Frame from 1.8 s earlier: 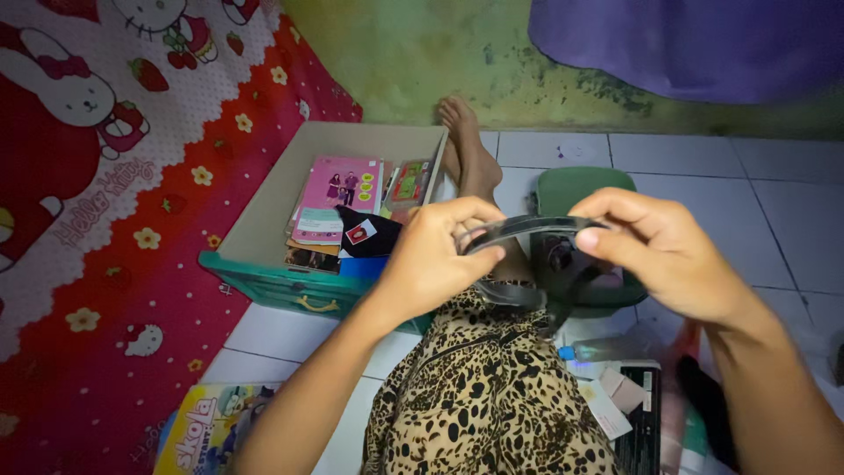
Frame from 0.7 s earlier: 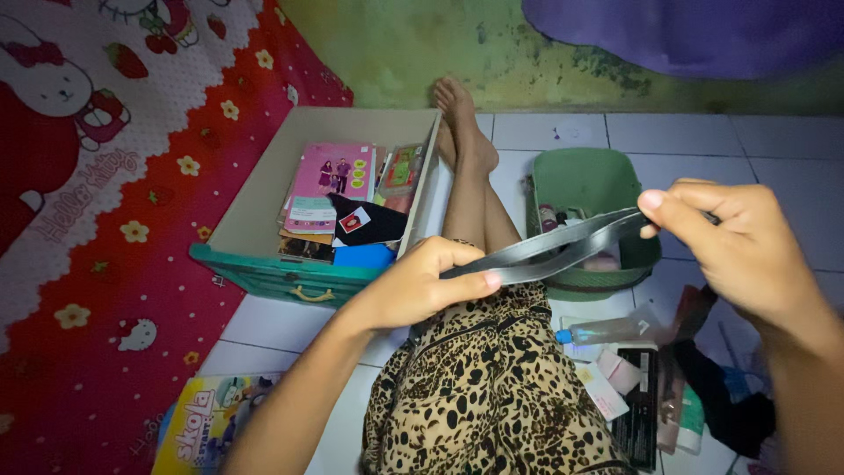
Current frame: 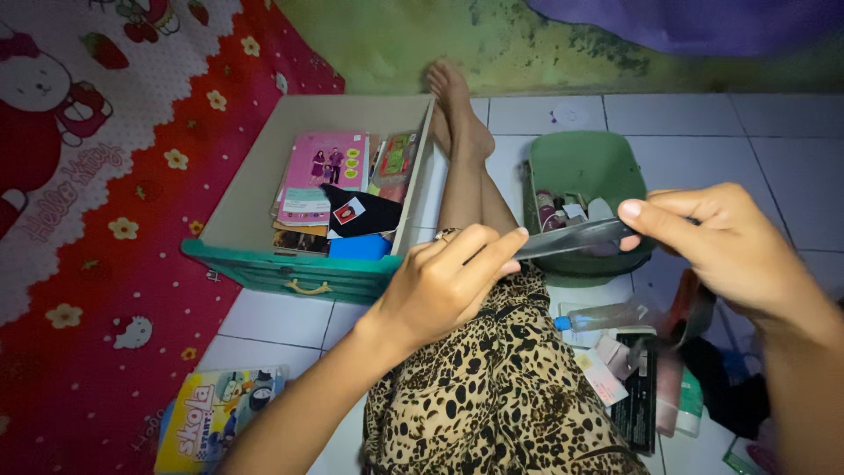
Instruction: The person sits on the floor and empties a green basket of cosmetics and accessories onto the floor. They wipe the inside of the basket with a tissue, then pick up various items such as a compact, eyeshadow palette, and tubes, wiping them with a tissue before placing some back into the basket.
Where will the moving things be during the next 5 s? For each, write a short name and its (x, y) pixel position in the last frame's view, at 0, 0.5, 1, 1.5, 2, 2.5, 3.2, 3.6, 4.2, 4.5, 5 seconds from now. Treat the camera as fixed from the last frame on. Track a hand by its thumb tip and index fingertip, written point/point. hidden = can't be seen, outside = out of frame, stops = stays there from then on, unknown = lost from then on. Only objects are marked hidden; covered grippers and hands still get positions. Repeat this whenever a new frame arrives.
black strap: (567, 239) (544, 253) (537, 265) (528, 287) (550, 271) (569, 276) (558, 268) (579, 237) (543, 131) (529, 159) (444, 206)
left hand: (509, 268)/(519, 235) (497, 267)/(501, 260) (518, 282)/(510, 275) (480, 306)/(491, 294) (460, 298)/(461, 275) (476, 292)/(477, 304) (482, 293)/(510, 300) (537, 235)/(549, 276) (498, 99)/(488, 176) (486, 68)/(497, 135) (364, 75)/(366, 121)
right hand: (635, 210)/(630, 242) (613, 245)/(591, 241) (558, 276)/(565, 268) (586, 296)/(575, 296) (650, 281)/(629, 262) (672, 281)/(652, 261) (623, 279)/(603, 270) (630, 241)/(607, 233) (588, 192)/(562, 192) (487, 260)/(491, 207) (491, 250)/(514, 262)

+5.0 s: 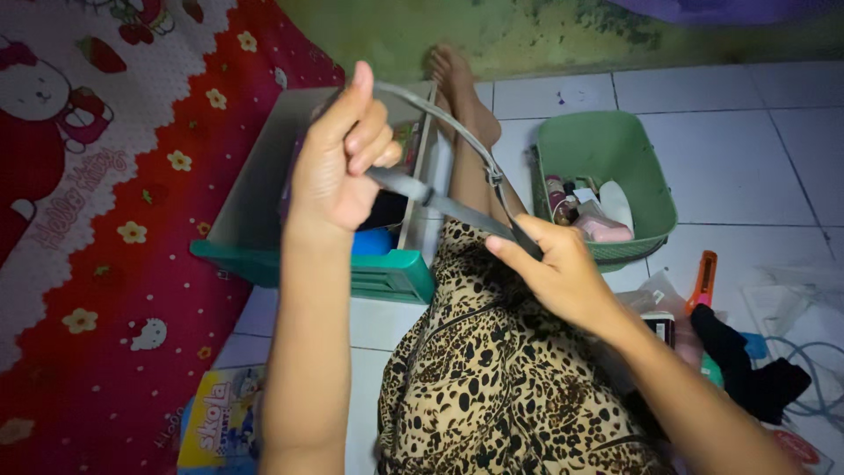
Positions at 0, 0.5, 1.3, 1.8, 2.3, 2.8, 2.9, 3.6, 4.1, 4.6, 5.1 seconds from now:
black strap: (442, 201) (395, 213) (337, 167) (386, 187) (385, 174) (384, 159) stops
green plastic basket: (603, 186) (603, 186) (603, 186) (603, 186) (603, 186) (598, 182) (600, 182) (595, 179) (614, 194) stops
flat pink cosmetic package: hidden hidden hidden hidden hidden (588, 169) (590, 172) (611, 109) (665, 270) (659, 229) (659, 229)
pink compact case: (608, 231) (608, 231) (608, 231) (608, 231) (608, 231) (608, 231) (608, 231) (608, 231) (608, 231) (608, 231) (643, 256)
left hand: (351, 69)/(356, 117) (246, 134)/(258, 171) (285, 224)/(281, 230) (372, 245)/(364, 232) (402, 163)/(399, 150) (558, 181)/(538, 159) (557, 187)/(544, 163) (541, 194)/(536, 157) (547, 213)/(546, 166) (545, 224)/(546, 177) (544, 224)/(543, 175)
right hand: (492, 244)/(516, 256) (511, 247)/(504, 232) (385, 104)/(366, 98) (418, 139)/(412, 129) (623, 135)/(628, 125) (597, 226)/(573, 187) (594, 237)/(567, 195) (610, 197)/(609, 141) (659, 330)/(685, 289) (630, 240)/(643, 222) (656, 272)/(654, 246)

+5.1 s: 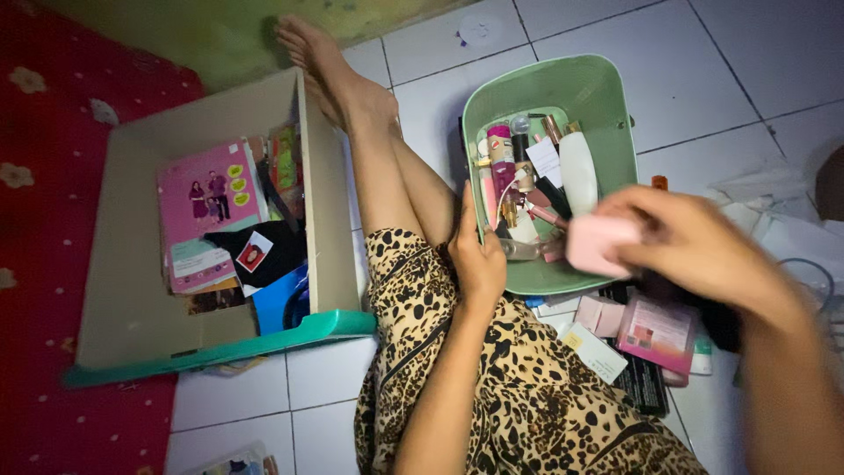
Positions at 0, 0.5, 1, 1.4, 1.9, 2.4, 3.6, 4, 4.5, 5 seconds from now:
green plastic basket: (550, 174) (554, 181) (551, 190) (546, 183) (552, 189) (529, 161) (521, 163) (525, 163) stops
pink compact case: (601, 245) (615, 332) (612, 327) (610, 323) stops
magenta spray bottle: (501, 154) (501, 154) (501, 154) (474, 151) (503, 149) (678, 232) (553, 309) stops
white bottle bunched with black tube and paper: (579, 173) (579, 173) (579, 173) (579, 173) (579, 173) (579, 173) (579, 173) (544, 152) (533, 154) hidden
left hand: (482, 235)/(465, 181) (484, 237)/(467, 185) (478, 242)/(463, 190) (479, 239)/(460, 193) (481, 239)/(461, 191) (464, 221)/(445, 174) stops
right hand: (620, 262)/(609, 229) (629, 317)/(628, 296) (482, 169)/(515, 130) (474, 175)/(501, 133) (497, 169)/(512, 130) (643, 224)/(658, 182) (531, 201)/(551, 164) (484, 193)/(527, 139) (492, 193)/(517, 148) (496, 189)/(515, 159)

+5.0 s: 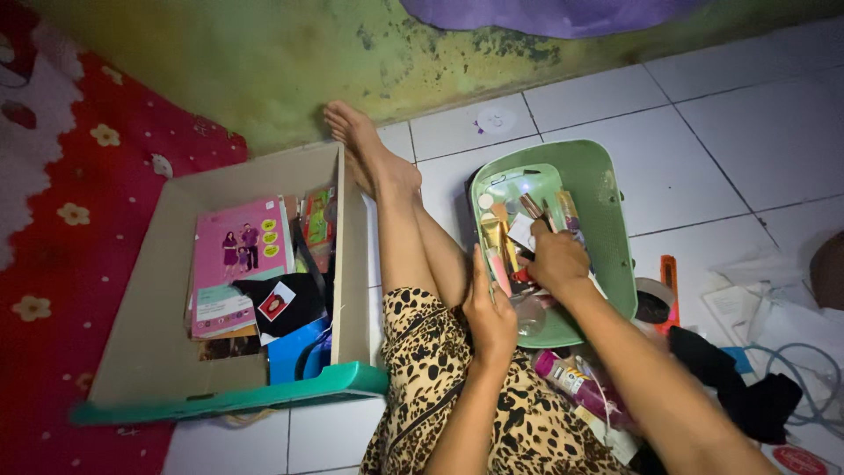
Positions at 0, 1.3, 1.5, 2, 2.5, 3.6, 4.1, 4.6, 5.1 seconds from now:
green plastic basket: (553, 241) (554, 228) (550, 229) (553, 226) (555, 234) (630, 264) (597, 286) (591, 313) (577, 328)
white bottle bunched with black tube and paper: hidden (649, 305) (691, 364) (625, 369) (652, 352) stops
left hand: (491, 285)/(476, 245) (497, 281)/(481, 239) (494, 281)/(477, 240) (495, 281)/(476, 239) (497, 281)/(478, 240) (532, 337)/(531, 303) (527, 354)/(522, 317) (506, 325)/(529, 325) (506, 364)/(513, 352)
right hand: (520, 259)/(539, 231) (608, 323)/(598, 269) (657, 398)/(633, 335) (646, 429)/(608, 366) (620, 266)/(644, 247) (661, 339)/(666, 320) (654, 343)/(649, 328) (639, 337)/(638, 324) (640, 323)/(651, 302)

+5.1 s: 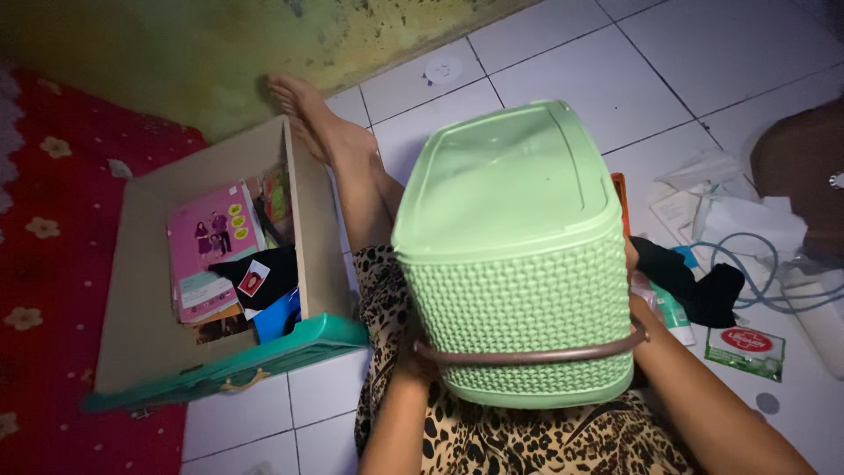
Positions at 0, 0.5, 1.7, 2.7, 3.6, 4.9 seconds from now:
green plastic basket: (517, 253) (431, 120) (491, 81) (452, 65) (398, 202) (381, 194)
black sock: (692, 286) (692, 286) (646, 264) (678, 271) stops
left hand: (454, 298)/(462, 287) (396, 234)/(388, 213) (452, 191)/(468, 144) (396, 158)/(385, 80) (348, 232)/(332, 177) (337, 237)/(325, 192)
right hand: (573, 237)/(582, 216) (523, 168)/(537, 169) (623, 232)/(624, 227) (644, 218)/(643, 208) (677, 217)/(669, 208) (611, 257)/(621, 233)

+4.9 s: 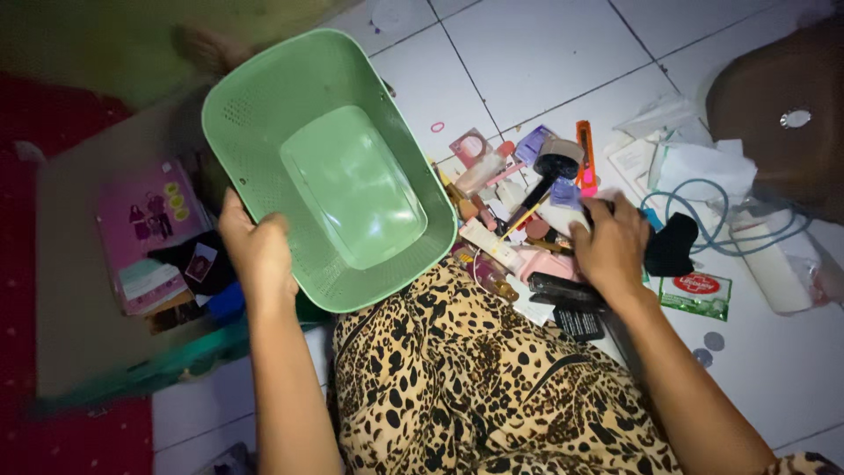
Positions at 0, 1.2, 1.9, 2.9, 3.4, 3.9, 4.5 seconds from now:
green plastic basket: (330, 172) (232, 177) (223, 200) (284, 178) (286, 187) (347, 200) (356, 217)
pink compact case: (547, 268) hidden (595, 251) (554, 291) (536, 308) (536, 308) hidden
magenta spray bottle: (484, 272) (479, 258) (472, 250) (468, 268) (468, 268) hidden hidden
crumpled white tissue: hidden hidden hidden (542, 261) (534, 247) (488, 169) hidden
flat black box: (579, 319) (579, 319) (579, 319) (552, 303) (545, 298) (527, 319) hidden
left hand: (284, 220)/(266, 171) (185, 239)/(146, 182) (160, 258)/(121, 193) (233, 228)/(213, 164) (235, 234)/(209, 182) (278, 234)/(252, 163) (283, 258)/(265, 192)
right hand: (570, 227)/(579, 202) (503, 274)/(495, 241) (591, 218)/(587, 205) (510, 289)/(505, 272) (546, 253)/(548, 241) (503, 194)/(509, 180) (317, 193)/(305, 184)

